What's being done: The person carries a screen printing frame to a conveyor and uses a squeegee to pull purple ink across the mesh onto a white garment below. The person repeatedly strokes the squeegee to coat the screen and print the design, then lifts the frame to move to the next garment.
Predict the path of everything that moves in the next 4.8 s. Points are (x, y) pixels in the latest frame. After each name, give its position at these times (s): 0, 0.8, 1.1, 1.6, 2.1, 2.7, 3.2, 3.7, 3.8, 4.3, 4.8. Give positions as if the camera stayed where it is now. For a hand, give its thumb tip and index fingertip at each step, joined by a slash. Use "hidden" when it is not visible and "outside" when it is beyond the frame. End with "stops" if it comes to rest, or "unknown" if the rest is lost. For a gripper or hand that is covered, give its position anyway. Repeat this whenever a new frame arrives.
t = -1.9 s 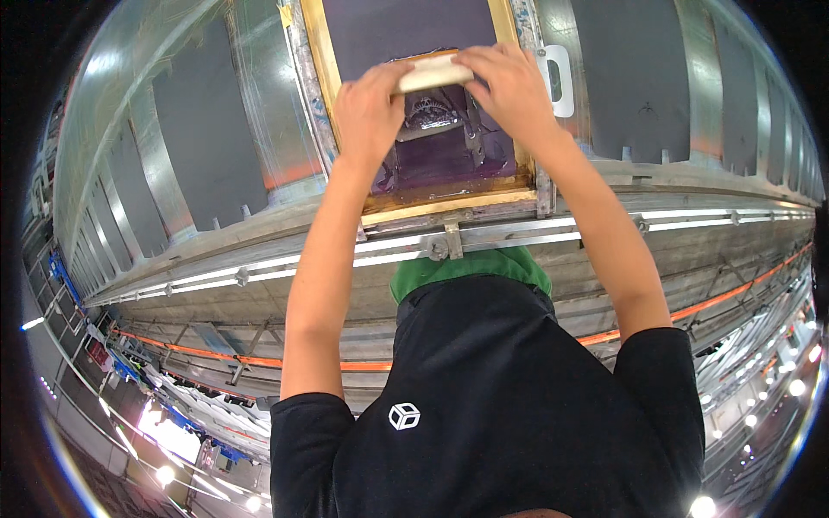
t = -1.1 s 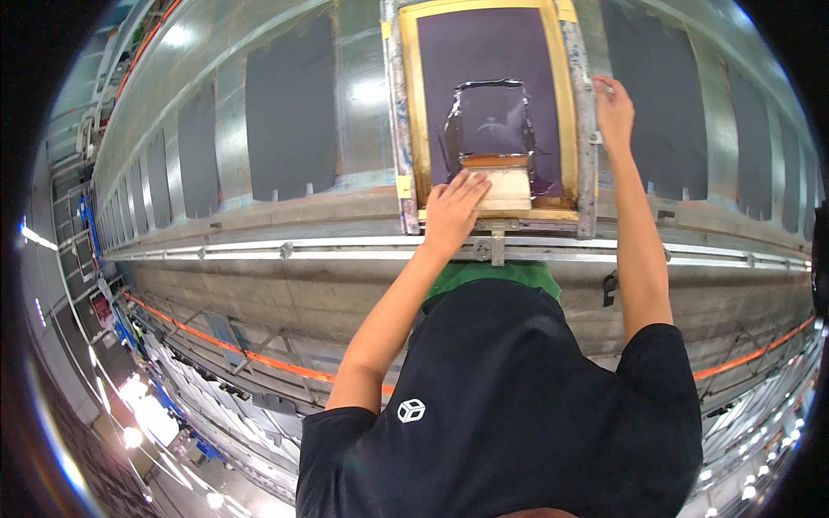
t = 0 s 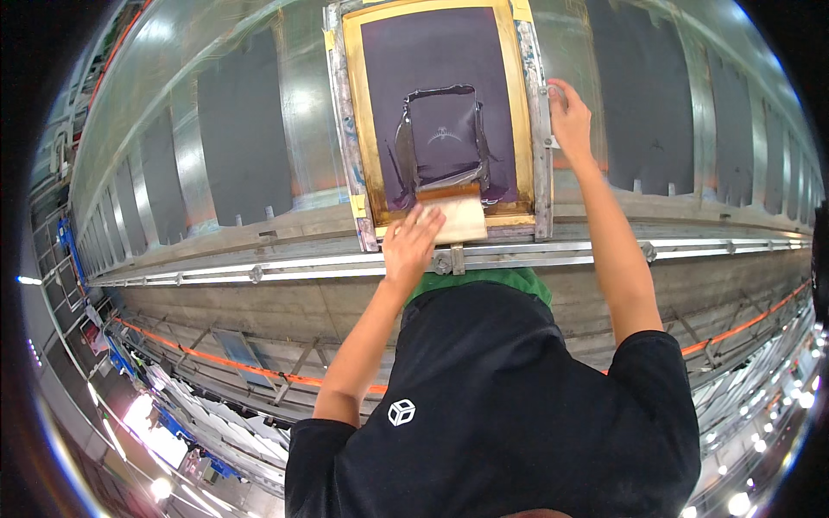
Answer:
screen printing frame with purple mesh: (438, 110) (439, 104) (439, 104) (438, 99) (326, 118) (277, 144) (256, 151) (256, 151) (256, 151) (256, 151) (233, 153)
wooden squeegee: (452, 216) (451, 145) (452, 135) (454, 182) (346, 205) (278, 238) (249, 156) (248, 163) (249, 154) (268, 208) (242, 229)
left hand: (428, 235)/(442, 212) (420, 162)/(435, 140) (424, 152)/(437, 135) (433, 205)/(444, 182) (337, 234)/(334, 209) (270, 254)/(267, 237) (239, 172)/(240, 158) (239, 180)/(239, 165) (238, 171)/(240, 156) (260, 224)/(260, 207) (241, 248)/(233, 231)
right hand: (549, 90)/(552, 80) (486, 158)/(474, 133) (486, 153)/(475, 131) (548, 85)/(552, 76) (425, 75)/(430, 68) (336, 107)/(340, 102) (267, 162)/(256, 146) (269, 169)/(255, 154) (269, 161)/(256, 148) (317, 136)/(331, 115) (271, 114)/(282, 105)

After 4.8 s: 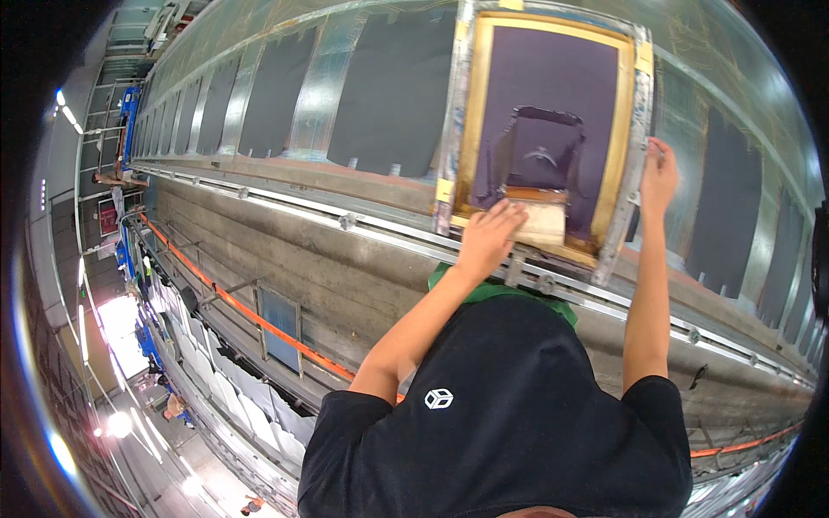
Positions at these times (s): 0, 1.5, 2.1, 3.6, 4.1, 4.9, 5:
screen printing frame with purple mesh: (547, 129) (402, 110) (402, 110) (292, 112) (270, 110) stops
wooden squeegee: (534, 219) (389, 164) (398, 168) (272, 182) (273, 117) (273, 145) (270, 156)
left hand: (506, 237)/(522, 213) (369, 167)/(381, 154) (374, 173)/(387, 161) (263, 193)/(266, 178) (264, 127)/(268, 115) (264, 152)/(269, 142) (263, 163)/(267, 153)
right hand: (648, 145)/(648, 142) (411, 180)/(408, 158) (418, 183)/(422, 160) (334, 98)/(341, 95) (281, 127)/(280, 112) (281, 157)/(280, 142) (276, 169)/(277, 152)

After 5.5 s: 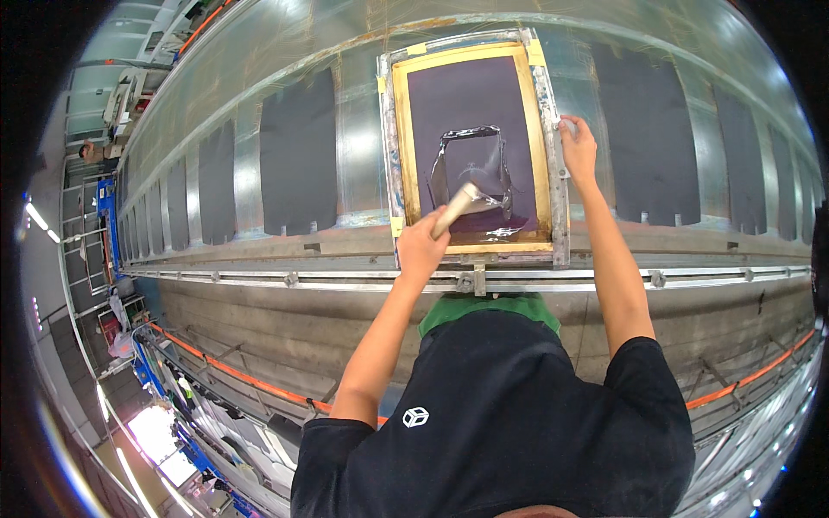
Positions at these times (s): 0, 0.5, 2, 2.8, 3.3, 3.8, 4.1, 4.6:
screen printing frame with purple mesh: (471, 145) (471, 142) (297, 178) (297, 178) (297, 178) (266, 175) (234, 190) (234, 197)
wooden squeegee: (455, 210) (467, 164) (305, 199) (304, 185) (315, 233) (279, 233) (247, 239) (237, 259)
left hand: (445, 229)/(442, 209) (466, 192)/(456, 165) (294, 213)/(295, 198) (292, 196)/(296, 185) (303, 246)/(306, 230) (275, 251)/(272, 232) (244, 255)/(242, 238) (235, 270)/(231, 256)
right hand: (560, 124)/(563, 120) (562, 119)/(564, 113) (328, 184)/(322, 164) (323, 194)/(315, 180) (379, 154)/(386, 140) (319, 141)/(328, 137) (271, 168)/(278, 163) (269, 173)/(275, 167)

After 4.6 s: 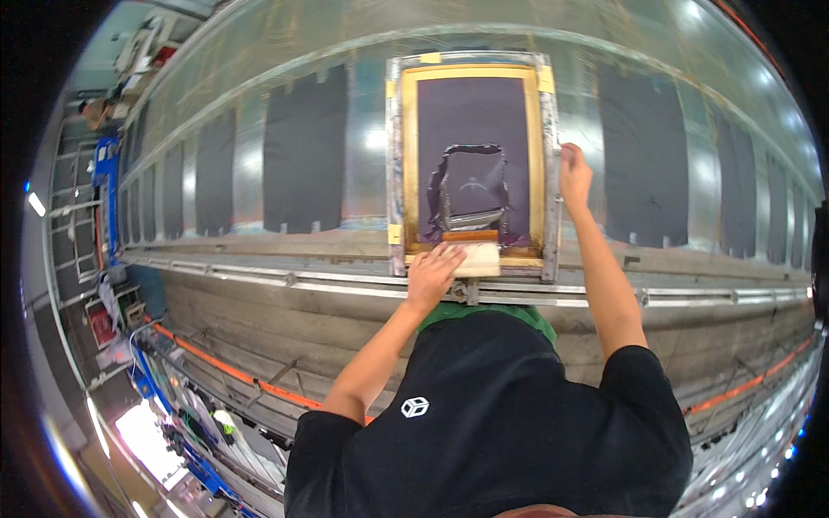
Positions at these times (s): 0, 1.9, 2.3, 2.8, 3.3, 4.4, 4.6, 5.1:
screen printing frame with purple mesh: (471, 159) (466, 153) (344, 159) (316, 164) (311, 169) (311, 169) (311, 169) (296, 167)
wooden squeegee: (470, 255) (470, 235) (358, 232) (317, 244) (313, 175) (315, 217) (315, 176) (306, 238)
left hand: (451, 272)/(464, 249) (451, 256)/(461, 231) (348, 255)/(350, 229) (304, 263)/(307, 242) (301, 187)/(306, 173) (298, 226)/(305, 211) (300, 190)/(305, 175) (295, 255)/(296, 234)
right hand: (564, 151)/(565, 145) (564, 134)/(564, 131) (432, 140)/(434, 135) (382, 150)/(384, 146) (329, 185)/(326, 161) (337, 222)/(341, 201) (388, 158)/(398, 148) (360, 138)/(366, 134)

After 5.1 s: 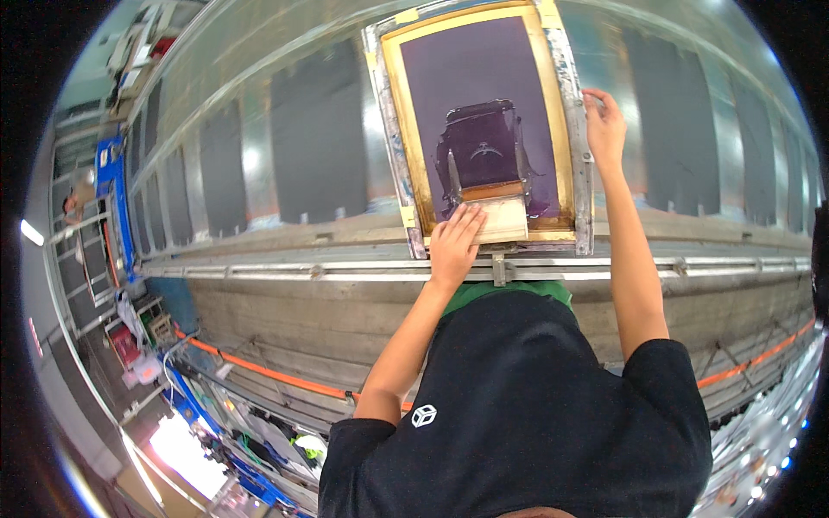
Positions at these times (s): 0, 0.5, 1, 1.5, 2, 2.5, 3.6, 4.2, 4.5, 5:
screen printing frame with purple mesh: (477, 119) (333, 145) (332, 153) (330, 152) (330, 152) (330, 152) (247, 181) (233, 185) stops
wooden squeegee: (495, 216) (350, 223) (339, 224) (332, 179) (326, 156) (338, 216) (247, 240) (230, 193) (238, 223) (238, 207)
left hand: (471, 240)/(483, 212) (338, 248)/(338, 223) (326, 244)/(328, 223) (315, 194)/(321, 179) (310, 168)/(315, 156) (324, 233)/(328, 215) (243, 256)/(239, 241) (227, 203)/(227, 192) (232, 231)/(233, 219) (232, 215)/(233, 204)
right hand: (585, 97)/(584, 93) (415, 120)/(418, 117) (405, 128)/(409, 119) (354, 190)/(343, 171) (349, 163)/(338, 147) (398, 159)/(412, 140) (271, 159)/(277, 154) (236, 198)/(232, 182) (250, 230)/(242, 216) (250, 215)/(243, 202)

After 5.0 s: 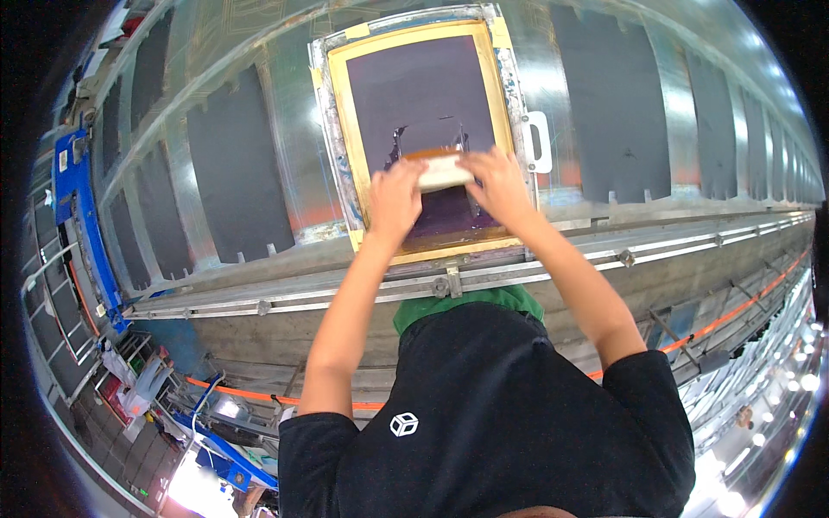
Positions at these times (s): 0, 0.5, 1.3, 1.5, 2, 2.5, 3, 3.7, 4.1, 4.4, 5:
screen printing frame with purple mesh: (422, 132) (420, 130) (279, 167) (260, 175) (260, 182) (260, 182) (260, 182) (274, 172) (244, 180) (202, 199) (193, 210)
wooden squeegee: (438, 171) (426, 140) (299, 247) (280, 252) (268, 234) (262, 229) (254, 202) (272, 251) (237, 271) (210, 275) (206, 286)
left hand: (411, 186)/(424, 166) (401, 164)/(409, 140) (293, 269)/(288, 248) (275, 274)/(269, 253) (261, 252)/(260, 236) (251, 243)/(253, 228) (241, 216)/(243, 201) (266, 269)/(262, 248) (236, 287)/(228, 271) (210, 293)/(202, 277) (200, 298)/(197, 284)
right hand: (471, 184)/(459, 162) (524, 112)/(528, 103) (353, 132)/(357, 126) (320, 146)/(325, 140) (300, 171)/(301, 148) (284, 238)/(272, 221) (273, 211)/(263, 195) (322, 133)/(331, 127) (268, 155)/(277, 146) (215, 185)/(222, 177) (209, 194)/(212, 190)

